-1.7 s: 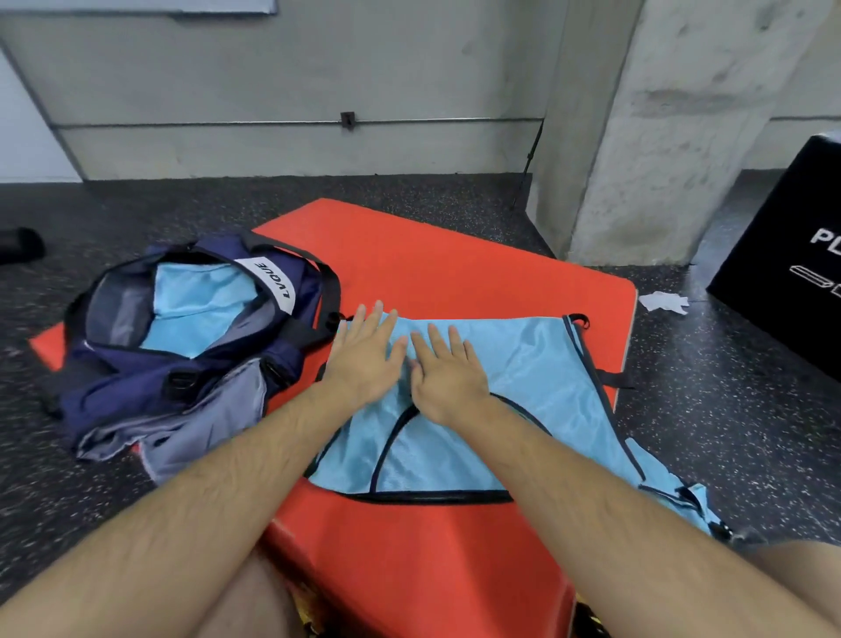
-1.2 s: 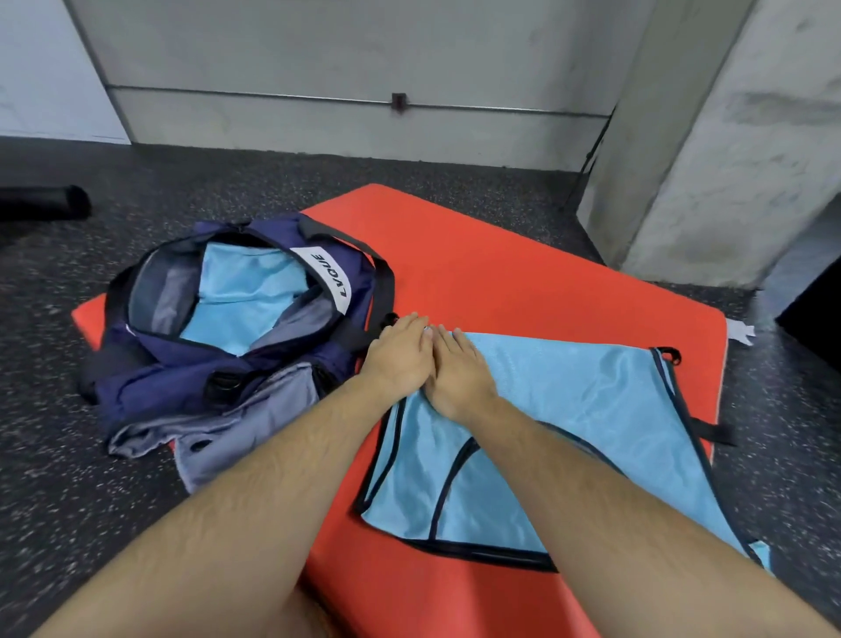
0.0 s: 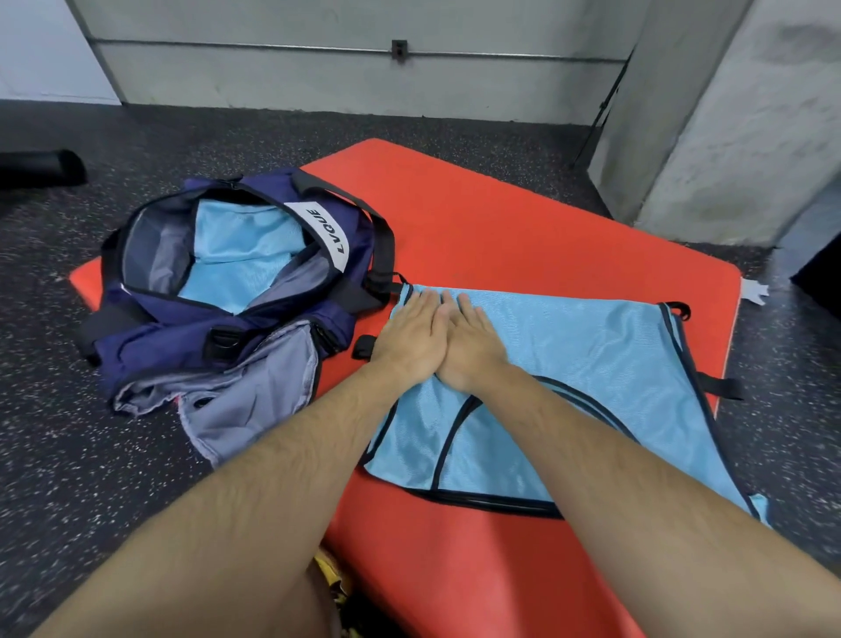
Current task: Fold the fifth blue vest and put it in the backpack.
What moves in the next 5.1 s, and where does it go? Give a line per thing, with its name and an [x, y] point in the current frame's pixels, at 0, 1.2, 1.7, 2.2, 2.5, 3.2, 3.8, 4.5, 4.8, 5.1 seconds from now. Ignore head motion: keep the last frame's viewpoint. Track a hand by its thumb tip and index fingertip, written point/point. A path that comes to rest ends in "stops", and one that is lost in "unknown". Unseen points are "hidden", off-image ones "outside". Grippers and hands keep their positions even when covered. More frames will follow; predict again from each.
light blue vest with black trim: [545, 399] [521, 407] [543, 411] [551, 375] [547, 363] [545, 373] [552, 389] [547, 384] [551, 392] [550, 400]
left hand: [438, 307]/[434, 292] [590, 337]/[586, 307] [618, 352]/[628, 316] [615, 306]/[593, 277] [553, 293]/[553, 284] [508, 366]/[471, 328] [520, 434]/[517, 385] [514, 439]/[516, 388] [516, 457]/[521, 405] [493, 472]/[515, 433]
right hand: [425, 339]/[434, 294] [605, 336]/[610, 310] [641, 353]/[644, 311] [638, 331]/[644, 304] [552, 319]/[561, 305] [526, 372]/[523, 333] [535, 450]/[535, 402] [536, 456]/[534, 405] [584, 513]/[571, 436] [664, 540]/[634, 466]

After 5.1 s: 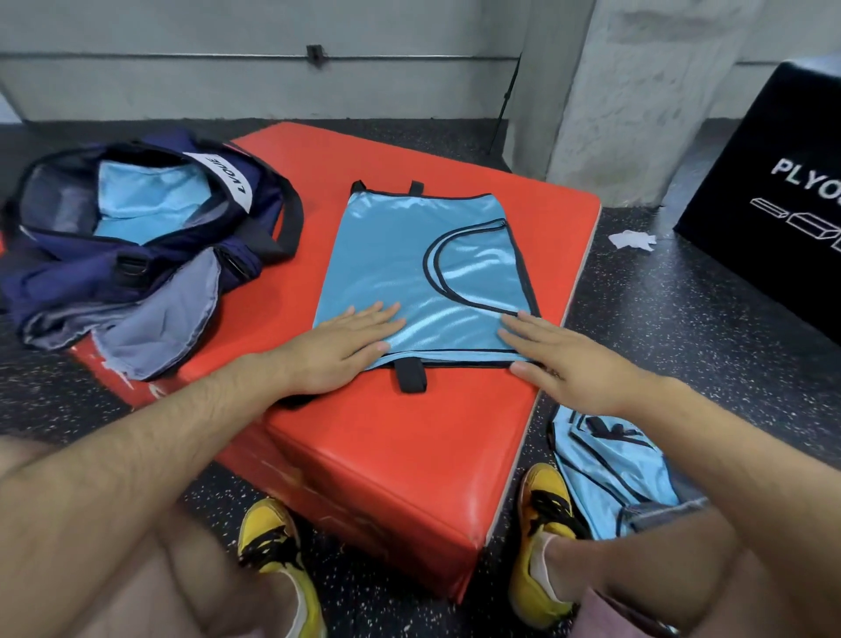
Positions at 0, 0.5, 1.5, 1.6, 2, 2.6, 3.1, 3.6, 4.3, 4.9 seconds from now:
light blue vest with black trim: [423, 279] [422, 282] [427, 293] [428, 292] [429, 294] [432, 299] [431, 303] [421, 303] [419, 333] [394, 334]
left hand: [384, 346]/[403, 318] [307, 371]/[324, 355] [343, 269]/[317, 295] [340, 296]/[322, 286] [325, 287]/[344, 282] [332, 258]/[346, 239] [339, 275]/[351, 256] [350, 272]/[353, 252] [370, 251]/[371, 225] [391, 256]/[380, 233]
right hand: [514, 365]/[499, 328] [522, 369]/[509, 351] [506, 303]/[514, 301] [513, 302]/[519, 279] [524, 291]/[509, 286] [524, 245]/[513, 238] [509, 268]/[496, 263] [445, 273]/[415, 241] [426, 273]/[441, 266] [401, 261]/[410, 239]

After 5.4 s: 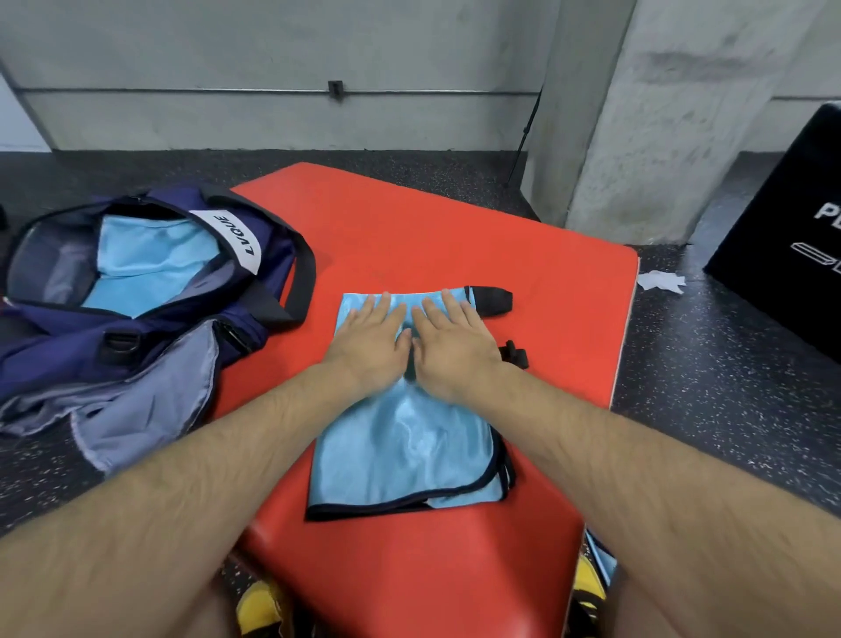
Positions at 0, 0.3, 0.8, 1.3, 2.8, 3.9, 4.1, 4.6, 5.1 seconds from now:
light blue vest with black trim: [410, 405] [408, 401] [405, 397] [405, 409] [401, 383] [399, 364] [398, 364] [404, 365] [415, 381]
left hand: [405, 329]/[400, 299] [405, 378]/[402, 344] [414, 432]/[404, 380] [395, 478]/[390, 397] [310, 365]/[306, 364] [351, 355]/[343, 323] [384, 338]/[389, 307] [400, 357]/[405, 317] [410, 356]/[391, 349]
right hand: [416, 333]/[419, 300] [418, 387]/[417, 347] [427, 429]/[423, 381] [449, 503]/[431, 422] [505, 369]/[468, 391] [455, 351]/[450, 333] [422, 360]/[426, 338] [408, 360]/[423, 322] [437, 358]/[417, 322]

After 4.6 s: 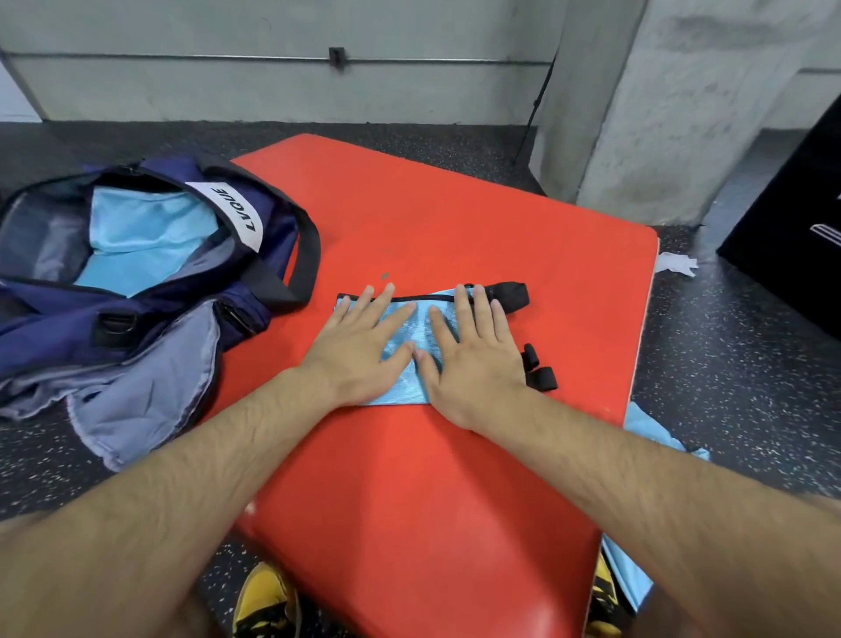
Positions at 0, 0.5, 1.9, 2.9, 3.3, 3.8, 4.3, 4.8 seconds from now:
light blue vest with black trim: [415, 350] [426, 366] [442, 344] [452, 373] [450, 372] [438, 374] [413, 343] [247, 237]
left hand: [410, 341]/[415, 299] [422, 341]/[401, 333] [393, 409]/[406, 378] [447, 364]/[454, 320] [443, 364]/[453, 318] [403, 361]/[410, 329] [369, 327]/[374, 291] [127, 203]/[119, 157]
right hand: [420, 345]/[435, 305] [451, 343]/[429, 305] [494, 382]/[490, 380] [473, 363]/[468, 319] [473, 369]/[473, 319] [491, 378]/[480, 357] [456, 346]/[438, 317] [259, 229]/[222, 181]

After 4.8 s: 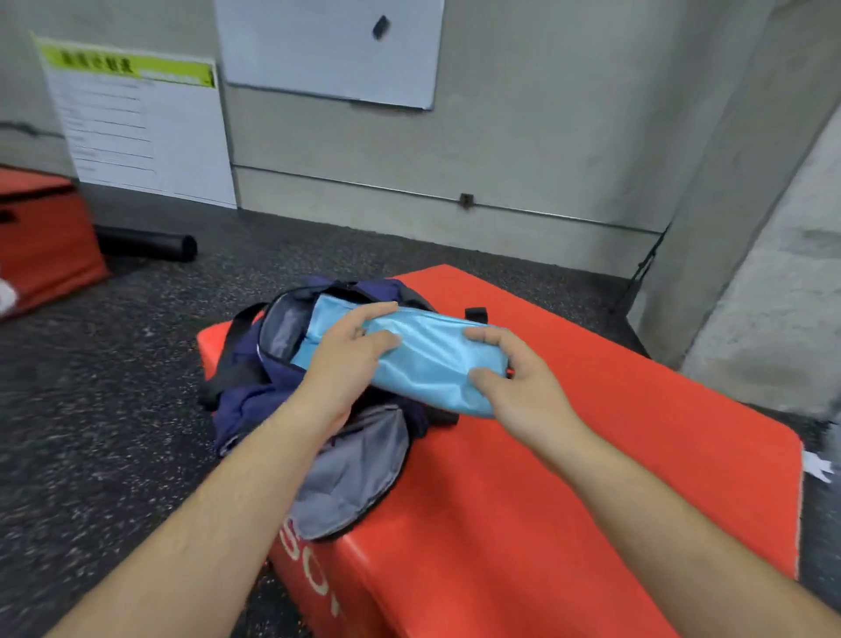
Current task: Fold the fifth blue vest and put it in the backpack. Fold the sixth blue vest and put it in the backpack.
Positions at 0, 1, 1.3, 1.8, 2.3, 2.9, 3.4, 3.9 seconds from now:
light blue vest with black trim: [431, 360] [333, 351] [338, 357] [341, 366] [338, 359] stops
left hand: [400, 340]/[404, 309] [310, 350]/[312, 326] [307, 363]/[310, 341] [333, 367]/[333, 341] [362, 331]/[359, 332] [795, 471]/[780, 445] outside outside
right hand: [478, 374]/[464, 337] [353, 350]/[362, 330] [358, 371]/[373, 348] [344, 364]/[354, 338] [388, 338]/[389, 323] [823, 484]/[819, 460] outside outside

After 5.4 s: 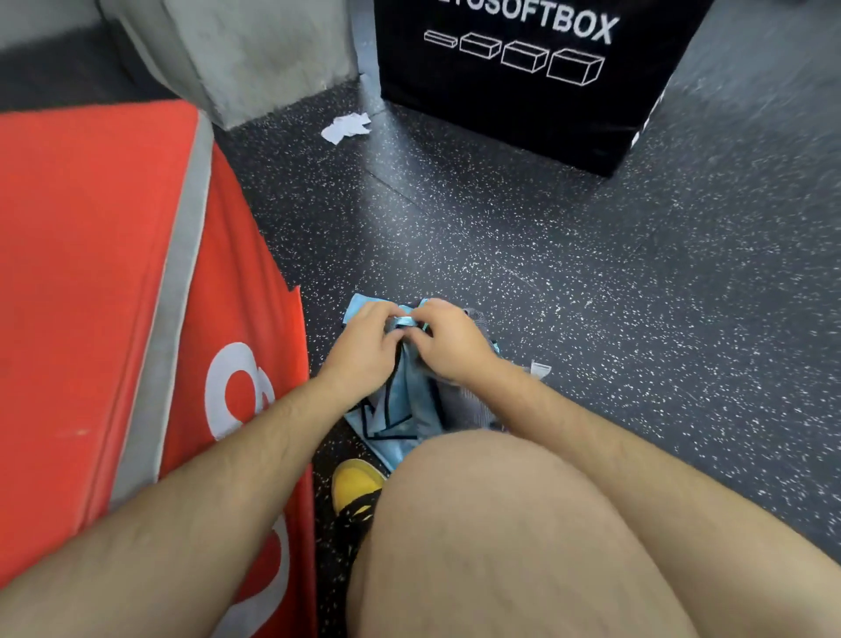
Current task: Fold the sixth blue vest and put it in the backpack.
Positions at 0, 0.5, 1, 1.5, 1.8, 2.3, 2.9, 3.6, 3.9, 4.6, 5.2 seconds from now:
light blue vest with black trim: [401, 381] [210, 148] outside outside outside outside outside outside outside outside outside
left hand: [394, 332]/[399, 317] outside outside outside outside outside outside outside outside outside unknown
right hand: [408, 330]/[412, 337] outside outside outside outside outside outside outside outside unknown

